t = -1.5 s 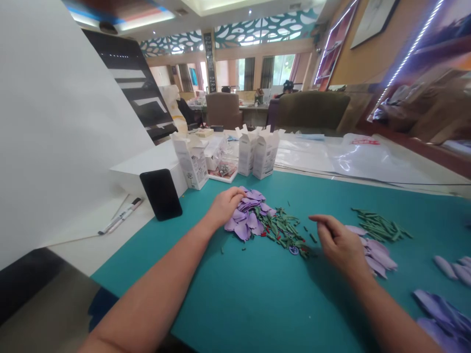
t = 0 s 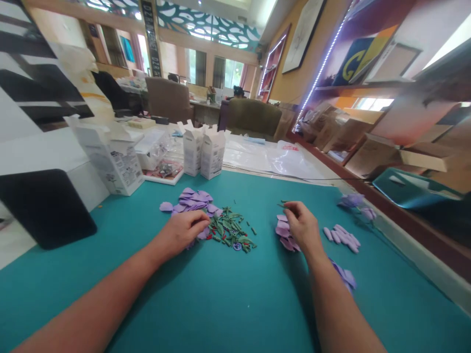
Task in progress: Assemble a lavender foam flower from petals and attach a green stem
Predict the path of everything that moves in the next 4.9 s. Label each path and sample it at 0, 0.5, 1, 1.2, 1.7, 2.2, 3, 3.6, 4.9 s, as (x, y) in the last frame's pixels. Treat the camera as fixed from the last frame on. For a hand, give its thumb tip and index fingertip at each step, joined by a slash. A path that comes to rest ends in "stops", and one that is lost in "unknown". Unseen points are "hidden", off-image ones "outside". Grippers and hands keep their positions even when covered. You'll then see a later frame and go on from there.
small green stem piece: (282, 205) (226, 233) (231, 234) (230, 236) (249, 233) (246, 242) (243, 242) (235, 238) (229, 241)
left hand: (209, 222)/(209, 228) (222, 238)/(229, 237) (212, 224)/(214, 223) (211, 222)/(213, 220) (212, 223)/(213, 222) (219, 243)/(222, 242) (224, 255)/(226, 257) (222, 244)/(225, 246) (224, 243)/(229, 243)
right hand: (285, 210)/(281, 208) (229, 237)/(225, 235) (234, 235)/(228, 236) (236, 238)/(228, 241) (251, 233)/(247, 236) (250, 241)/(247, 246) (247, 241)/(247, 246) (245, 239)/(244, 241) (234, 239)/(232, 245)

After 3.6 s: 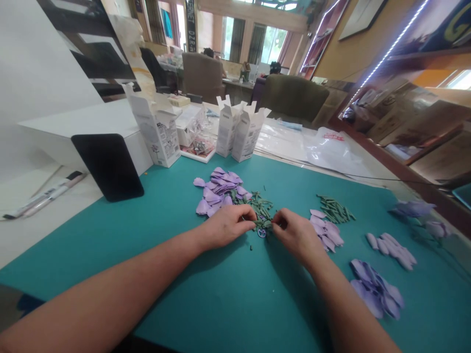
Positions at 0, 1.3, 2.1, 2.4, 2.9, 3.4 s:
left hand: (253, 225)/(255, 227) (255, 225)/(260, 226) (257, 224)/(260, 225) (257, 225)/(259, 226) (256, 223)/(259, 225) (259, 233)/(268, 212)
right hand: (275, 225)/(273, 227) (266, 223)/(262, 228) (265, 222)/(262, 226) (264, 221)/(261, 228) (279, 213)/(273, 218) (261, 227)/(258, 229)

